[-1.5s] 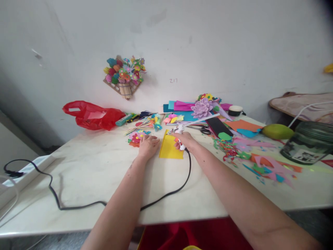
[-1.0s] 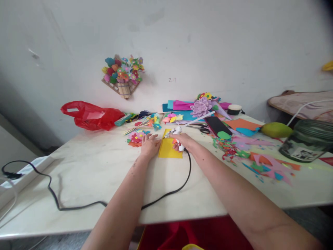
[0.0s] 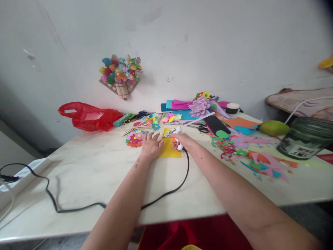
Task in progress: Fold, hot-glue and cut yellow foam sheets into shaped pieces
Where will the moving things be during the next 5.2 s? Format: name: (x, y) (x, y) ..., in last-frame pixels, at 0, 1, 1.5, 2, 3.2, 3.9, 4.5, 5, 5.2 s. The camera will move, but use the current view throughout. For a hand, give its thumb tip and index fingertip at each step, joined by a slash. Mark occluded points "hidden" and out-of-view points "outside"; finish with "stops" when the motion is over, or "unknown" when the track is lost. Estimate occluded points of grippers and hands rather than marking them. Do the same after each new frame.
white corded hot glue gun: (175, 131) (176, 132) (176, 132) (177, 130) (176, 131) (179, 129) (180, 130) (181, 127) (182, 125)
left hand: (164, 141)/(164, 143) (161, 141)/(163, 140) (163, 141)/(164, 140) (164, 140)/(164, 139) (162, 138)/(163, 135) (161, 138)/(162, 133) (162, 139)/(164, 133) (156, 131)/(155, 129) (156, 134)/(156, 133)
right hand: (169, 135)/(172, 139) (170, 135)/(173, 140) (170, 135)/(172, 139) (171, 134)/(173, 138) (170, 135)/(172, 138) (172, 133)/(174, 137) (173, 133)/(174, 137) (174, 130)/(175, 135) (176, 126)/(176, 131)

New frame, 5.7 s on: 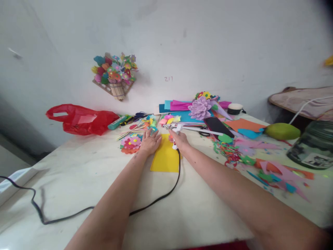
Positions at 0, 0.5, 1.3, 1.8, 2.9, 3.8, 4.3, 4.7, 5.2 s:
white corded hot glue gun: (176, 128) (176, 129) (175, 129) (179, 129) (170, 135) (170, 134) (171, 135) (174, 133) (175, 133)
left hand: (161, 138)/(162, 136) (159, 137)/(160, 133) (158, 134)/(159, 130) (156, 145)/(154, 136) (154, 155)/(150, 143) (154, 163)/(149, 145) (160, 166)/(157, 149) (162, 162)/(158, 148) (164, 163)/(160, 148)

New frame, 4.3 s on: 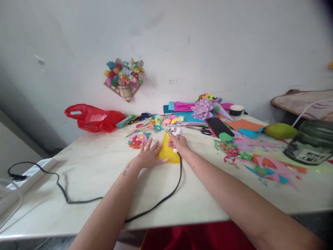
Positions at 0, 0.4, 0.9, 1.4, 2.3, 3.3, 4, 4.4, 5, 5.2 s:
left hand: (165, 159)/(162, 145) (167, 155)/(163, 144) (168, 156)/(164, 144) (159, 145)/(159, 137) (156, 147)/(154, 137) (157, 147)/(154, 138) (160, 147)/(156, 139) (163, 147)/(161, 140) (168, 151)/(165, 144) (169, 151)/(165, 146)

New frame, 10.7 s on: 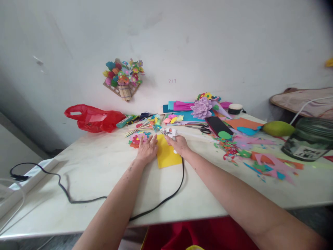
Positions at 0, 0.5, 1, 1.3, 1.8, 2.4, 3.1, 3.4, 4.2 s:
yellow foam sheet: (168, 152) (168, 152) (165, 154) (165, 154) (166, 153) (166, 153) (167, 154) (164, 151) (159, 128)
white corded hot glue gun: (171, 133) (172, 133) (172, 132) (172, 132) (180, 128) (181, 127) (178, 127) (176, 127) hidden
left hand: (156, 145)/(159, 137) (155, 145)/(157, 137) (157, 145)/(158, 136) (158, 145)/(159, 136) (155, 136)/(154, 137) (151, 136)/(151, 143) (157, 149)/(155, 148) (155, 141)/(155, 140) (146, 126)/(141, 125)

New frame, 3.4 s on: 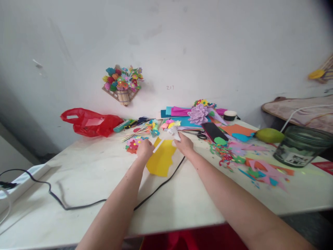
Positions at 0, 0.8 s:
yellow foam sheet: (162, 157) (157, 134)
left hand: (152, 146)/(152, 146) (144, 132)/(139, 130)
right hand: (176, 140)/(176, 135) (172, 144)/(171, 142)

